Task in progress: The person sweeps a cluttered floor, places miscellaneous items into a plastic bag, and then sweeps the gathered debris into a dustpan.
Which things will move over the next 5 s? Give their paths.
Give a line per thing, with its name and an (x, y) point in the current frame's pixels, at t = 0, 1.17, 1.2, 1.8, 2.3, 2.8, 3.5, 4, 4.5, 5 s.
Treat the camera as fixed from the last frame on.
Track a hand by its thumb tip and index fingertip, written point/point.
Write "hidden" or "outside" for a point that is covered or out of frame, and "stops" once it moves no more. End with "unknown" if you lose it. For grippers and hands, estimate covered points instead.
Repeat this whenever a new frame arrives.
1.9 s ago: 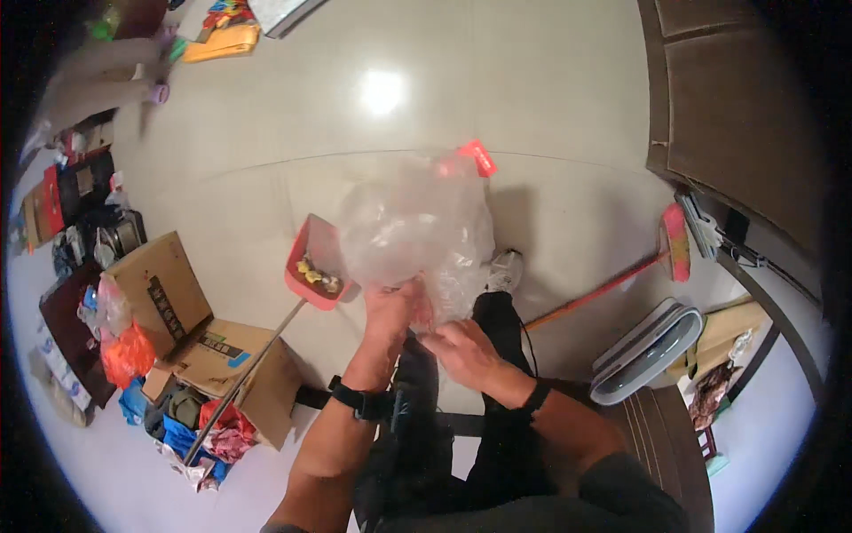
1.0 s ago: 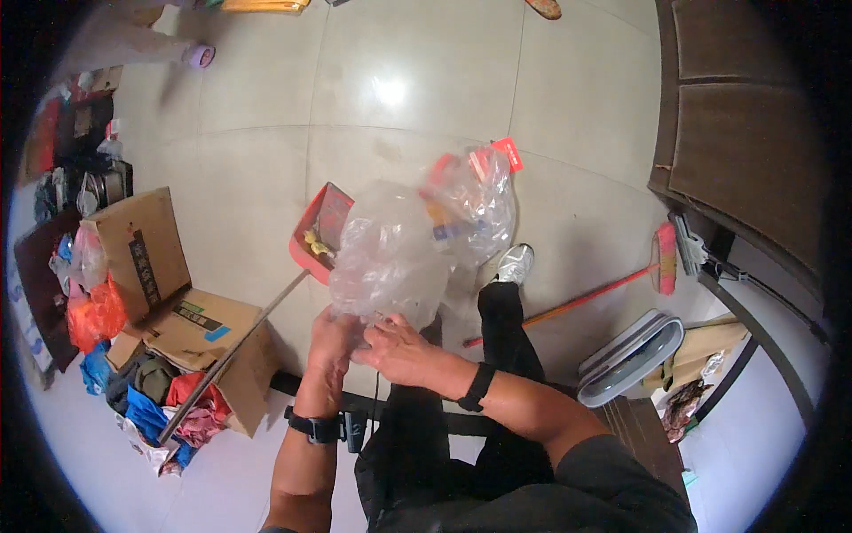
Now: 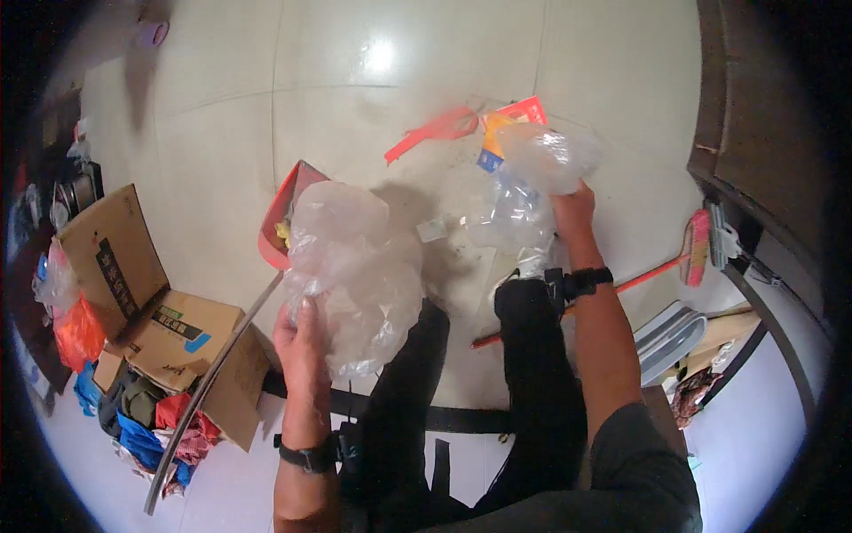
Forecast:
translucent plastic bag with red print: (353, 280) (352, 181) (350, 179) (356, 272) (356, 295) (363, 293) (405, 326) (418, 328) (367, 242) (368, 280)
crumpled clear plastic wrap: (532, 180) (507, 235) (505, 238) (607, 201) (575, 210) (525, 213) (468, 183) stops
flat orange and blue box: (495, 141) (401, 207) (400, 210) (413, 213) (379, 182) (355, 163) (313, 191) (314, 202) (465, 422) (404, 373)
left hand: (305, 296)/(313, 290) (293, 211)/(313, 197) (287, 204)/(306, 187) (337, 232)/(341, 217) (303, 235)/(308, 205) (299, 249)/(312, 215) (338, 299)/(352, 257) (363, 305)/(365, 269) (335, 310)/(352, 276) (266, 327)/(307, 293)
right hand: (550, 189)/(557, 175) (516, 233)/(506, 211) (517, 235)/(508, 211) (604, 217)/(606, 199) (585, 227)/(593, 214) (545, 225)/(560, 194) (469, 247)/(453, 218) (483, 243)/(469, 215) (499, 268)/(498, 251) (489, 279)/(473, 268)

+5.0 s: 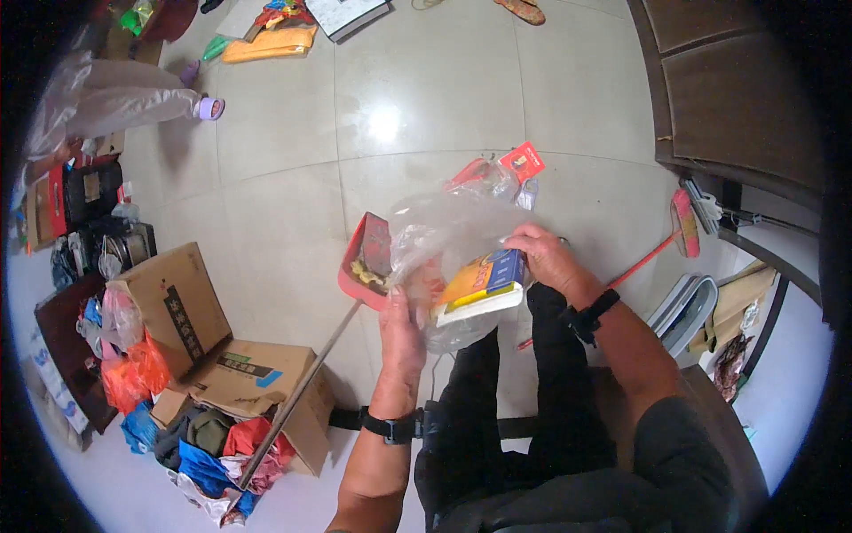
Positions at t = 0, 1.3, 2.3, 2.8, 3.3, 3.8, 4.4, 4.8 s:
translucent plastic bag with red print: (450, 253) (434, 291) (456, 282) (464, 277) (471, 273) (462, 246) (457, 261) (480, 280)
crumpled clear plastic wrap: (490, 184) (469, 200) (515, 235) (510, 198) (527, 182) (480, 256) (478, 287) (514, 291)
flat orange and blue box: (481, 285) hidden (449, 235) (441, 234) (438, 240) hidden hidden hidden
red card package: (522, 164) (522, 164) (522, 164) (516, 153) (552, 164) (475, 253) (471, 282) (466, 283)
left hand: (393, 285)/(411, 272) (393, 336)/(405, 334) (410, 316)/(420, 318) (421, 311)/(431, 316) (437, 301)/(447, 300) (433, 273)/(447, 268) (426, 276)/(441, 278) (479, 311)/(487, 304)
right hand: (516, 254)/(505, 247) (482, 208)/(478, 169) (529, 222)/(522, 213) (519, 163)/(515, 152) (551, 173)/(554, 161) (504, 271)/(499, 264) (498, 291)/(490, 288) (492, 262)/(487, 257)

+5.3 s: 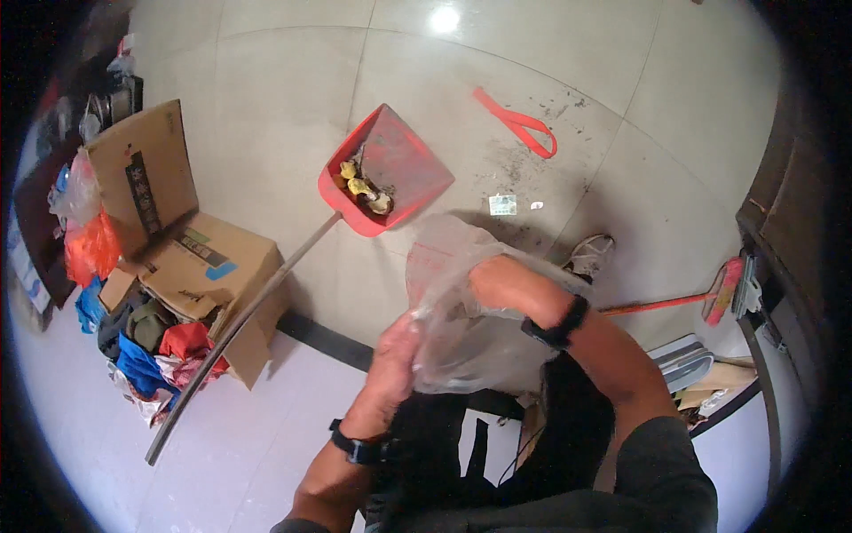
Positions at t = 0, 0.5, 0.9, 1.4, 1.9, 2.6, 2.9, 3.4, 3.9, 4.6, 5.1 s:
translucent plastic bag with red print: (473, 306) (417, 303) (413, 314) (426, 307) (435, 293) (511, 331) (458, 341) (387, 358) (359, 379) (348, 378) (328, 335)
red ribbon strap: (516, 123) (507, 119) (472, 193) (494, 212) (476, 292) (486, 264) (439, 313) (378, 324) (335, 388) (323, 365) (310, 343)
red long-handled dustpan: (382, 171) (382, 171) (382, 171) (382, 171) (382, 171) (382, 171) (382, 171) (382, 171) (382, 171) (391, 179) (452, 115)
small white paper label: (502, 204) (502, 204) (510, 207) (520, 210) (509, 346) (508, 313) (430, 388) (380, 355) hidden hidden hidden
left hand: (417, 323)/(434, 306) (336, 358)/(352, 354) (325, 354)/(341, 354) (337, 351)/(350, 341) (404, 315)/(413, 293) (419, 367)/(436, 337) (395, 399)/(417, 367) (371, 384)/(378, 369) (344, 417)/(356, 412) (325, 415)/(334, 407) (310, 368)/(318, 359)
right hand: (482, 291)/(482, 281) (533, 128)/(533, 102) (501, 205)/(496, 196) (532, 214)/(534, 211) (519, 334)/(524, 328) (570, 316)/(557, 282) (550, 141)/(548, 73) (381, 313)/(375, 280) (278, 315)/(245, 289) (306, 287)/(306, 289) (445, 399)/(440, 388)

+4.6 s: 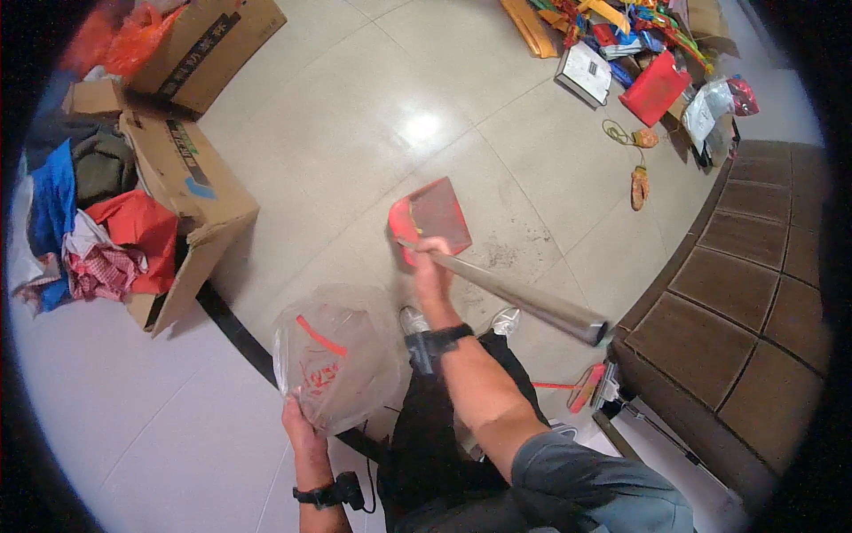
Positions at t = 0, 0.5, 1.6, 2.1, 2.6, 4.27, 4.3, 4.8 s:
translucent plastic bag with red print: (341, 357) (376, 300) (562, 273) (565, 322) (554, 301) (602, 301) (600, 305) (604, 300)
red ribbon strap: (321, 336) (352, 301) hidden hidden hidden hidden hidden hidden
red long-handled dustpan: (429, 223) (511, 210) (613, 351) (583, 342) (597, 311) (692, 320) (688, 320) (686, 307)
left hand: (291, 393)/(302, 388) (330, 327)/(337, 322) (532, 311)/(531, 296) (554, 355)/(553, 344) (542, 328)/(542, 302) (651, 301)/(657, 264) (654, 303)/(661, 264) (627, 287)/(636, 258)
right hand: (415, 247)/(418, 248) (561, 308)/(563, 300) unknown

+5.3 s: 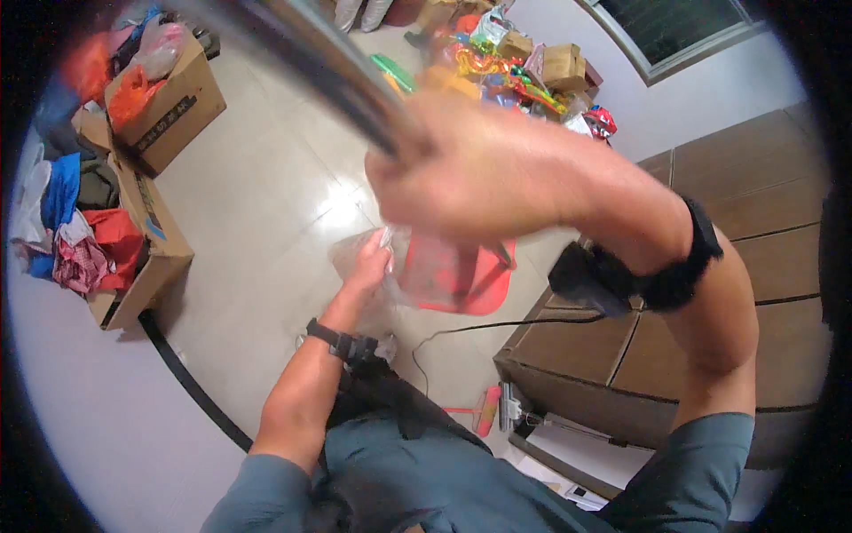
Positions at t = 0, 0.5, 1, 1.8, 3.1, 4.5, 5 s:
translucent plastic bag with red print: (373, 264) (387, 280) (387, 294) (372, 297) (336, 305) (378, 320) (375, 326)
red long-handled dustpan: (455, 270) (460, 264) (456, 281) (503, 295) (461, 272) (455, 234) (455, 234)
left hand: (385, 252)/(393, 235) (396, 268)/(402, 249) (397, 283)/(401, 263) (326, 288)/(338, 279) (283, 320)/(285, 313) (316, 318)/(322, 312) (346, 299)/(353, 303)
right hand: (398, 190)/(441, 196) (407, 201)/(417, 212) (398, 214)/(417, 219) (634, 269)/(630, 278) (513, 247)/(517, 247) (427, 282)/(422, 278) (374, 310)/(369, 307)

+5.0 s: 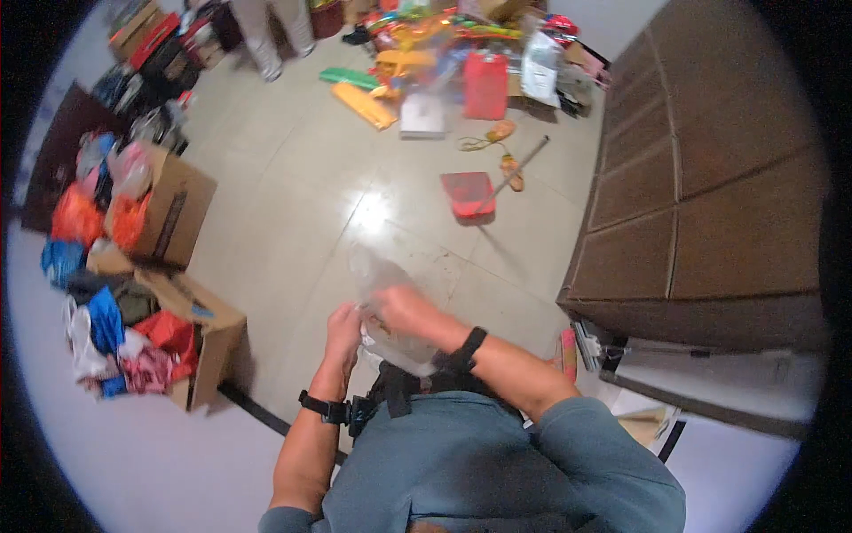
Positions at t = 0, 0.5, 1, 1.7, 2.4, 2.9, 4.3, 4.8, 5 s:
translucent plastic bag with red print: (393, 320) (388, 315) (463, 302) (580, 301) (613, 301) (597, 360) (592, 465) (639, 479) (677, 488)
left hand: (359, 305)/(368, 305) (367, 298)/(372, 301) (452, 275)/(451, 274) (565, 297)/(565, 282) (612, 287)/(601, 302) (611, 335)/(596, 335) (642, 439)/(636, 439) (635, 438)/(631, 436) (641, 435)/(637, 432)
right hand: (383, 306)/(380, 304) (372, 333)/(370, 325) (483, 309)/(465, 323) (578, 294)/(570, 292) (604, 294)/(604, 292) (603, 340)/(600, 340) (598, 484)/(599, 481) (639, 495)/(640, 493) (680, 510)/(677, 515)

